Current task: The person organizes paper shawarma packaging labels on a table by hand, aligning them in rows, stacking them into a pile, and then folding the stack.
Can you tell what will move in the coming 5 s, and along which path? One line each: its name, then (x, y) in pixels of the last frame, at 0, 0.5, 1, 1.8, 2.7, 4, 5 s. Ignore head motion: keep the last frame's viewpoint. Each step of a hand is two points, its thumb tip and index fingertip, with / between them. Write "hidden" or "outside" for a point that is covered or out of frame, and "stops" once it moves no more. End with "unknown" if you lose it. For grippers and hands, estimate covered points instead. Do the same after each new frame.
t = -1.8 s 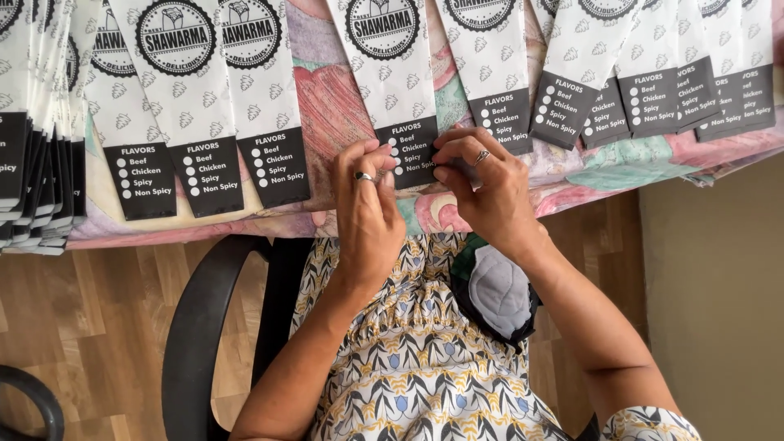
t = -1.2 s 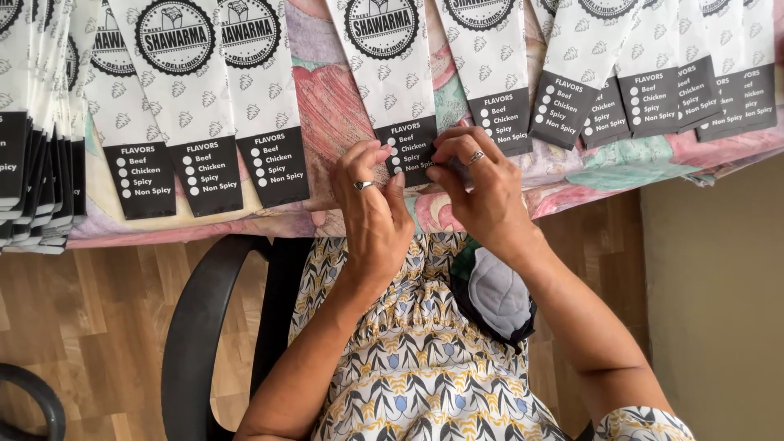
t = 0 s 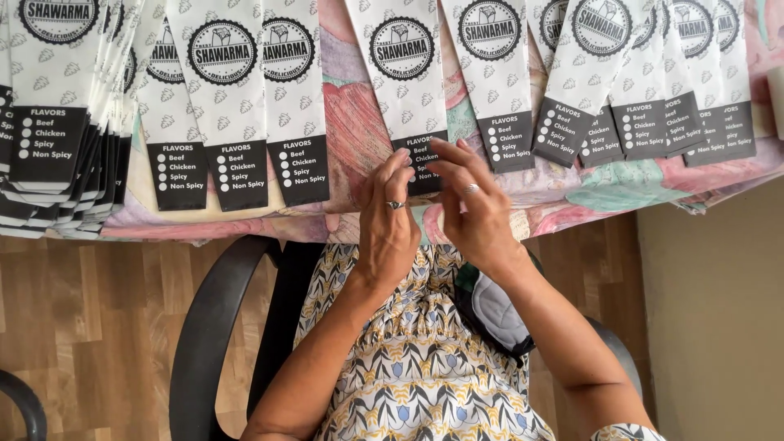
shawarma paper bag: (405, 77) (492, 60) (540, 65) stops
shawarma paper bag: (292, 86) (319, 76) (407, 75) (400, 82) (401, 85) (398, 80) (474, 64)
shawarma paper bag: (227, 88) (227, 88) (227, 88) (227, 88) (227, 88) (227, 88) (387, 75)
left hand: (409, 190)/(415, 168) (396, 166)/(353, 127) (397, 206)/(390, 159) (400, 197)/(398, 198) (383, 181)/(392, 164) (391, 181)/(375, 151) (457, 189)/(420, 135)
right hand: (446, 176)/(422, 167) (504, 159)/(495, 135) (428, 200)/(426, 184) (428, 188)/(428, 190) (429, 183)/(430, 171) (414, 177)/(428, 167) (497, 171)/(468, 140)

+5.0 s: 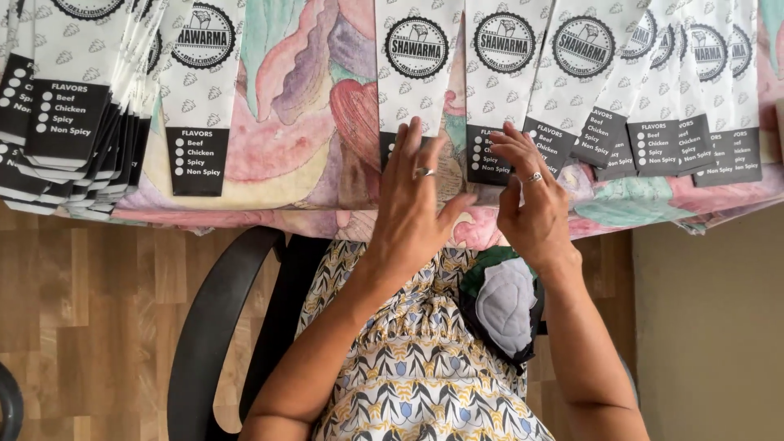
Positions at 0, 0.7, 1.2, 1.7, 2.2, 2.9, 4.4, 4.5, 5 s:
shawarma paper bag: (502, 71) (525, 70) stops
shawarma paper bag: (414, 76) (413, 82) (413, 83) (414, 83) (412, 83) (412, 83) (476, 70) stops
shawarma paper bag: (202, 71) (202, 71) (202, 71) (202, 71) (202, 71) (202, 71) (389, 79) stops
left hand: (475, 193)/(443, 138) (404, 203)/(405, 192) (402, 191)/(394, 196) (399, 187)/(386, 177) (408, 176)/(389, 159) (422, 179)/(390, 154) (470, 186)/(428, 132) (456, 198)/(416, 132) (385, 203)/(386, 187)
right hand: (516, 178)/(490, 146) (426, 203)/(428, 194) (431, 191)/(434, 195) (416, 185)/(430, 173) (431, 187)/(433, 175) (425, 187)/(433, 171) (489, 174)/(474, 147) (489, 172)/(471, 151) (415, 200)/(411, 192)

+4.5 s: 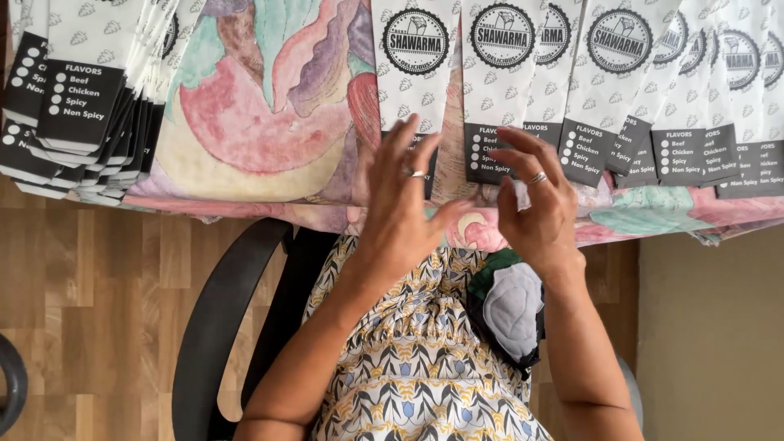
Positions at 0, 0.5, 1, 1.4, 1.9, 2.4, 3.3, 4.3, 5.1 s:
shawarma paper bag: (611, 69) (611, 69) (611, 69) (611, 69) (611, 69) (611, 69) (611, 69) (611, 69) (556, 78)
bunch of shawarma paper bags: (696, 81) (696, 81) (696, 81) (696, 81) (696, 81) (696, 81) (696, 81) (696, 86) (559, 76)
left hand: (473, 201)/(437, 132) (399, 202)/(401, 186) (396, 188)/(393, 194) (397, 191)/(386, 187) (416, 182)/(390, 156) (391, 183)/(382, 157) (385, 171)/(379, 152) (419, 109)/(372, 52) (544, 84)/(494, 30)
right hand: (508, 176)/(492, 154) (430, 201)/(427, 193) (429, 187)/(433, 193) (428, 185)/(433, 176) (430, 185)/(434, 173) (430, 185)/(440, 173) (426, 188)/(440, 172) (732, 98)/outside (596, 74)/(655, 40)

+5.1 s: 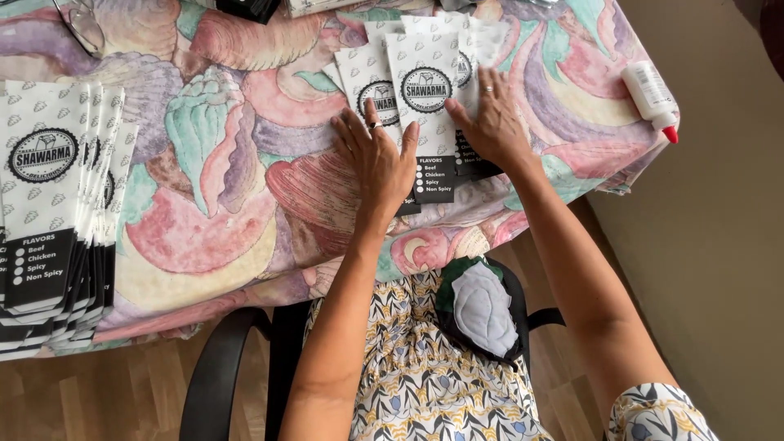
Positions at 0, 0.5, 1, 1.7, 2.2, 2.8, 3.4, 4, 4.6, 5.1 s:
shawarma paper bag: (428, 113) (413, 130) (405, 129) (408, 105) (409, 102) (407, 111) stops
bunch of shawarma paper bags: (431, 110) (413, 123) (405, 121) (408, 105) (408, 102) (406, 114) stops
round grey and black cloth pad: (481, 309) (481, 309) (481, 309) (481, 309) (481, 309) (485, 312) (489, 304) (459, 290) (458, 296) (458, 299)
left hand: (413, 122)/(363, 97) (413, 115)/(367, 91) (386, 114)/(353, 105) (400, 84)/(369, 83) (399, 102)/(367, 93) (490, 307)/(497, 286) (479, 291)/(466, 302) (444, 312)/(435, 291) (442, 312)/(440, 297) (451, 314)/(439, 293)
right hand: (447, 102)/(482, 65) (416, 127)/(435, 79) (423, 120)/(449, 67) (413, 109)/(447, 66) (413, 104)/(429, 77) (490, 318)/(489, 292) (489, 319)/(490, 312) (447, 309)/(460, 292) (465, 315)/(464, 296) (471, 311)/(479, 314)

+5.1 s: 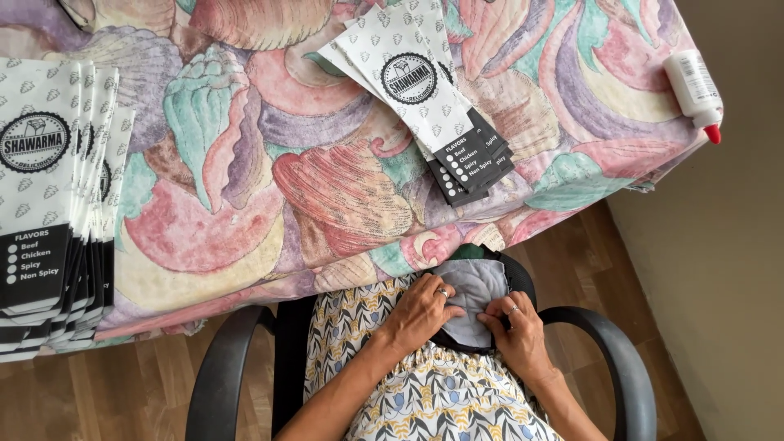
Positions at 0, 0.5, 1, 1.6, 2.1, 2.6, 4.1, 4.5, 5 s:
bunch of shawarma paper bags: (423, 100) (423, 100) (418, 98) (418, 85) (355, 115) (363, 114) (398, 139) (389, 141) (391, 144)
left hand: (462, 313)/(450, 290) (458, 291)/(452, 301) (440, 123)/(397, 118) (429, 130)/(388, 117) (361, 131)/(357, 142) (393, 144)/(373, 103) (354, 167)/(281, 109) (359, 174)/(279, 109) (360, 172)/(292, 110)
right hand: (484, 312)/(493, 316) (529, 224)/(536, 212) (447, 119)/(469, 108) (455, 118)/(462, 79) (459, 121)/(449, 123) (422, 186)/(485, 114) (538, 130)/(550, 128) (526, 141)/(557, 110) (540, 145)/(530, 134)

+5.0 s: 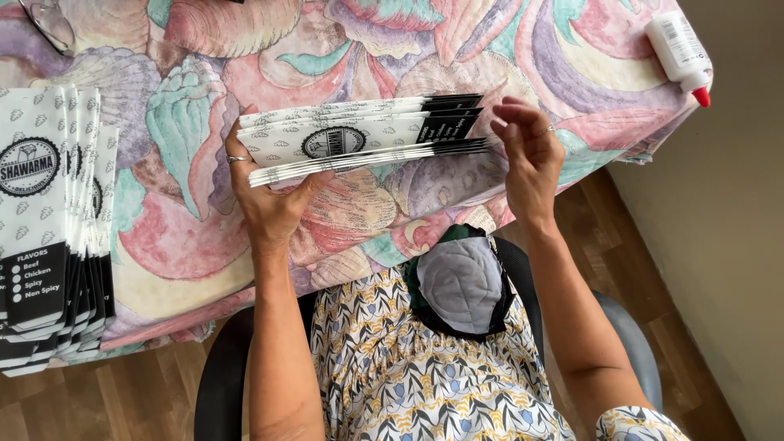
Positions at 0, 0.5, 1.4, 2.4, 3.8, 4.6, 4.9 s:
left hand: (327, 168)/(253, 113) (335, 169)/(254, 111) (332, 167)/(254, 112) (337, 173)/(264, 116) (330, 173)/(267, 121) stops
right hand: (511, 124)/(499, 114) (491, 132)/(487, 127) (483, 137)/(486, 123) (472, 172)/(502, 109) (483, 114)/(487, 106) stops

